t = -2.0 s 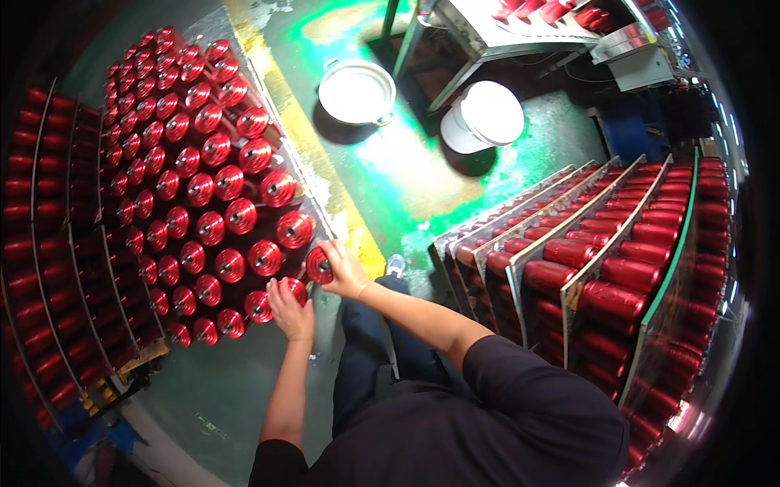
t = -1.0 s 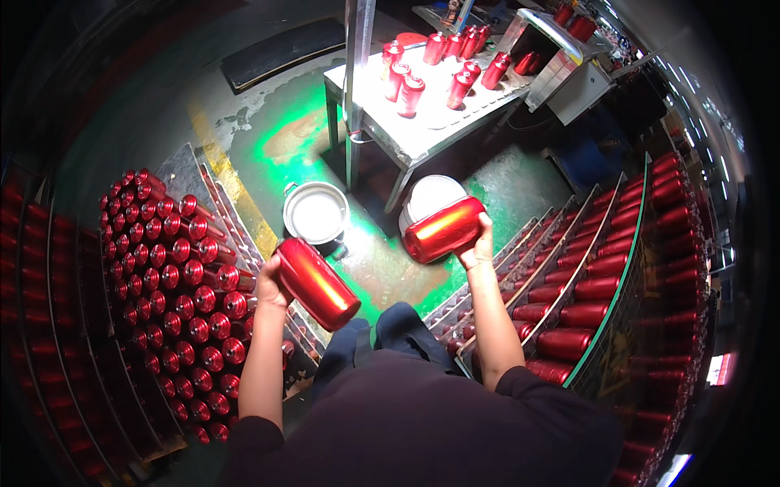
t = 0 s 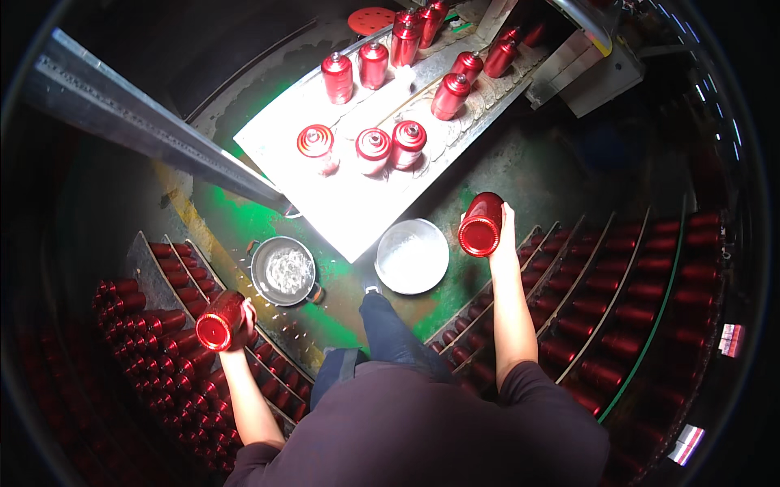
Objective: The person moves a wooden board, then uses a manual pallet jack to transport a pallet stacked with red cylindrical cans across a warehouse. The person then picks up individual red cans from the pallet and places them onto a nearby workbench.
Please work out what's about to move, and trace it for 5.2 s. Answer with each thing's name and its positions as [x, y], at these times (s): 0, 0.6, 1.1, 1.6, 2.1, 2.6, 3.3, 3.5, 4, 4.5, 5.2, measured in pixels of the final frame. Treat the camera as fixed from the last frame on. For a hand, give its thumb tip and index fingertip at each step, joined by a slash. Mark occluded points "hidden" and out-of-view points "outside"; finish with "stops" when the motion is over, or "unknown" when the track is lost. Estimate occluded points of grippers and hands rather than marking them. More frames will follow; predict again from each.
red bottle: [222, 320] [300, 187] [346, 143] [404, 121] hidden hidden hidden hidden hidden hidden hidden
red bottle: [483, 224] [465, 92] [463, 84] hidden hidden hidden hidden hidden hidden hidden hidden
red bottle: [247, 452] [247, 452] [247, 452] [247, 452] [247, 452] [369, 416] [370, 399] [358, 359] [299, 330] [310, 314] [394, 139]
red bottle: [235, 432] [235, 432] [235, 432] [235, 432] [235, 432] [337, 394] [355, 358] [369, 309] [350, 293] [339, 289] [446, 210]
left hand: [217, 308]/[236, 299] [322, 193]/[288, 162] [362, 146]/[343, 123] [420, 185]/[390, 166] [383, 412]/[395, 459] [360, 425]/[353, 452] [374, 412]/[342, 423] [332, 377]/[331, 363] [312, 293]/[325, 292] [329, 267]/[343, 267] [447, 134]/[418, 110]
right hand: [506, 202]/[488, 201] [456, 90]/[485, 82] [461, 80]/[481, 78] [455, 138]/[450, 134] [408, 304]/[363, 301] [346, 422]/[312, 413] [368, 389]/[336, 369] [361, 315]/[348, 313] [365, 257]/[356, 276] [384, 235]/[371, 252] [494, 190]/[489, 166]

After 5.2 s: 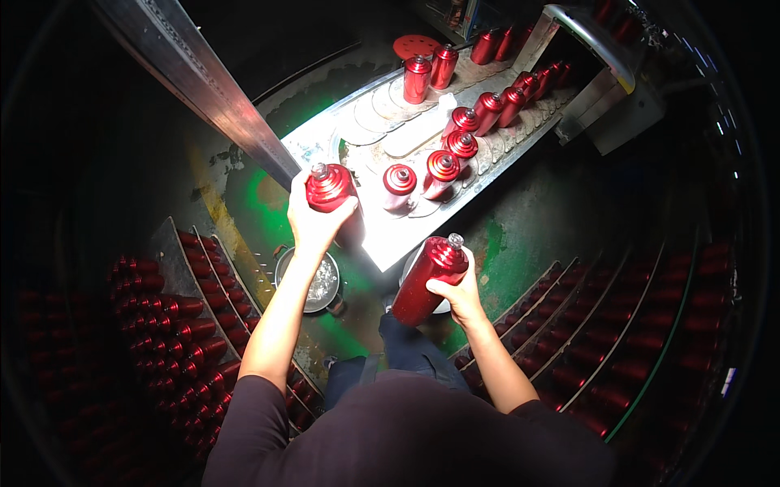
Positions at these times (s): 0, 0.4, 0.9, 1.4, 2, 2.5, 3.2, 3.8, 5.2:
red bottle: [333, 195] [355, 121] [351, 109] [353, 131] [381, 161] [381, 161] hidden hidden hidden
red bottle: [429, 280] [437, 251] [448, 202] [412, 166] [433, 172] [462, 164] hidden hidden hidden
red bottle: [186, 404] [186, 404] [186, 404] [186, 404] [186, 404] [186, 404] [186, 404] [215, 433] [256, 367]
red bottle: [190, 387] [190, 387] [190, 387] [190, 387] [190, 387] [190, 387] [190, 387] [217, 408] [294, 361]
left hand: [355, 201]/[314, 170] [371, 121]/[341, 97] [364, 111]/[337, 89] [368, 143]/[329, 124] [349, 314]/[323, 300] [336, 325]/[315, 310] [293, 382]/[272, 394] [250, 403]/[239, 420] [242, 333]/[262, 332]
right hand: [428, 286]/[451, 245] [425, 276]/[455, 227] [434, 233]/[463, 187] [394, 186]/[425, 155] [415, 189]/[447, 163] [453, 191]/[487, 165] [313, 357]/[300, 342] [243, 400]/[218, 388] [297, 322]/[286, 332]

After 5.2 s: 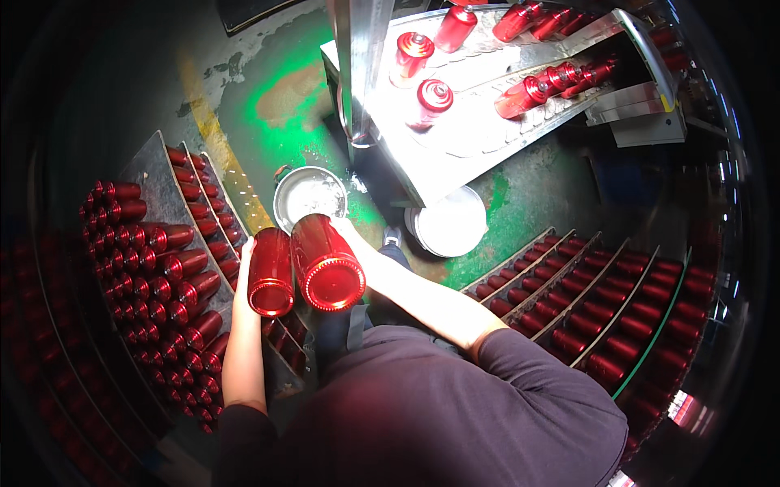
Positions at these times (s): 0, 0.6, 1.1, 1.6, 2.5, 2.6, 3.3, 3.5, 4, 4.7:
red bottle: [271, 272] [360, 200] [436, 83] [483, 88] hidden hidden hidden hidden hidden hidden
red bottle: [327, 261] [549, 141] [528, 88] [550, 73] hidden hidden hidden hidden hidden hidden
red bottle: hidden hidden hidden hidden [198, 299] [198, 300] [202, 331] [233, 323] [319, 257] [401, 207]
red bottle: [173, 261] [173, 261] [173, 261] [173, 261] [173, 261] [173, 261] [245, 241] [315, 237] [390, 236] [415, 224]
left hand: [250, 237]/[274, 238] [355, 200]/[322, 163] [446, 104]/[418, 63] [482, 126]/[460, 88] [230, 270]/[199, 298] [229, 270]/[199, 298] [247, 315]/[222, 311] [253, 319]/[248, 297] [289, 232]/[314, 229] [304, 203]/[330, 203]
right hand: [327, 223]/[311, 234] [545, 141]/[572, 129] [521, 93]/[543, 77] [563, 126]/[565, 118] [229, 255]/[191, 229] [225, 257]/[188, 232] [246, 247]/[233, 207] [314, 200]/[304, 198] [360, 219]/[350, 223] [428, 172]/[418, 178]

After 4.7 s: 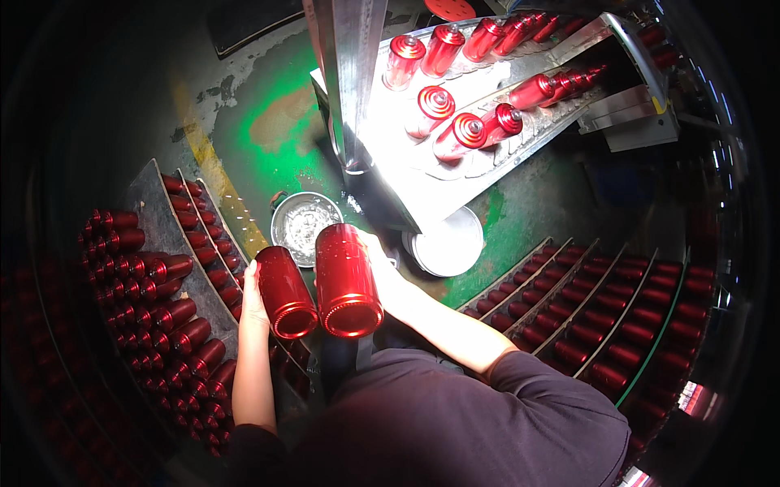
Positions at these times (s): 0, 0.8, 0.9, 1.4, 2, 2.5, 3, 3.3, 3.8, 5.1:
red bottle: [285, 292] [456, 127] [472, 126] [595, 38] [595, 38] [595, 38] [595, 38] [595, 38] hidden hidden
red bottle: [347, 280] [512, 223] [531, 211] [563, 179] [557, 109] [525, 110] [512, 101] [514, 92] [527, 77] hidden
left hand: [255, 258]/[279, 257] [461, 151]/[437, 113] [470, 151]/[447, 111] [494, 178]/[480, 132] [455, 166]/[438, 144] [494, 171]/[470, 135] [499, 166]/[475, 135] [493, 167]/[472, 141] [504, 173]/[484, 146] [387, 271]/[375, 266]
right hand: [357, 232]/[344, 240] [542, 208]/[531, 187] [558, 201]/[554, 184] [584, 177]/[590, 163] [564, 121]/[571, 91] [520, 129]/[527, 92] [500, 110]/[523, 91] [500, 98]/[524, 87] [525, 100]/[549, 86] [578, 361]/[603, 362]

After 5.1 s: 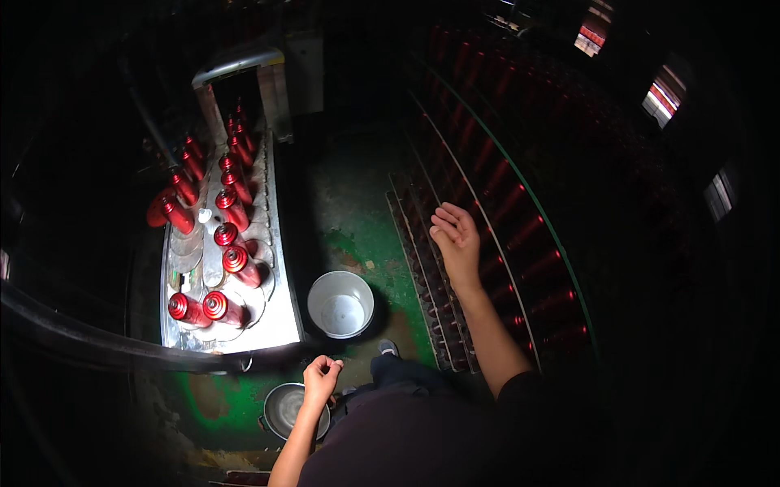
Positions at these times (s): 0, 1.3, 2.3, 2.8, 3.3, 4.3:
red bottle: hidden [483, 150] [329, 356] [311, 356] [290, 379] [268, 390]
red bottle: hidden [628, 321] [308, 350] [283, 351] [248, 331] [189, 320]
left hand: [340, 361]/[334, 369] [493, 181]/[461, 133] [321, 344]/[332, 340] [297, 347]/[309, 344] [285, 378]/[290, 369] [270, 395]/[257, 379]
right hand: [436, 229]/[446, 205] [622, 297]/[645, 321] [372, 340]/[355, 302] [350, 333]/[338, 311] [282, 321]/[277, 289] [277, 345]/[270, 327]

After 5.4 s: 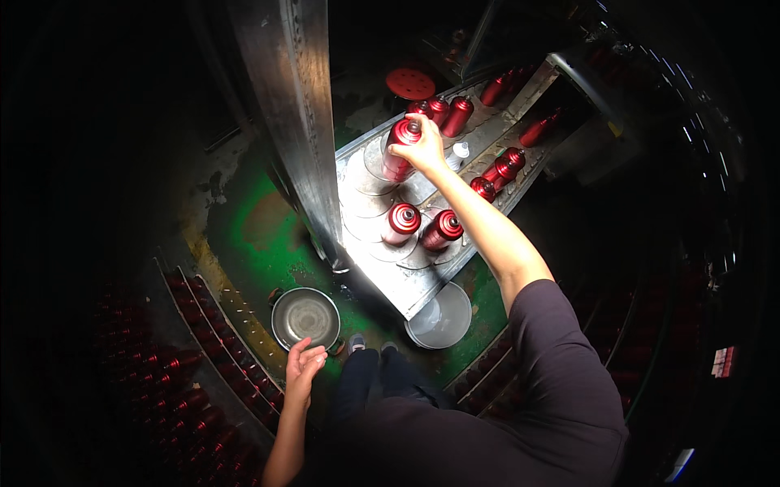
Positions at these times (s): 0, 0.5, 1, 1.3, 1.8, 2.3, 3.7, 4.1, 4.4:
red bottle: [401, 147] [374, 198] [400, 267] [400, 267] hidden hidden hidden hidden hidden
red bottle: hidden hidden hidden outside outside outside [270, 393] [301, 375] [377, 309]
red bottle: hidden hidden hidden hidden [234, 467] [236, 468] [337, 389] [376, 362] [442, 281]
left hand: [320, 357]/[309, 339] [303, 378]/[292, 366] [320, 393]/[306, 383] [301, 397]/[290, 390] [286, 479]/outside [283, 478]/outside [260, 367]/[278, 368] [280, 343]/[296, 345] [380, 307]/[357, 279]
right hand: [392, 148]/[409, 116] [362, 208]/[373, 179] [416, 232]/[415, 215] [355, 326]/[350, 317] [268, 454]/[236, 448] [253, 462]/[228, 457] [317, 376]/[309, 374] [387, 327]/[373, 323] [437, 272]/[456, 251]

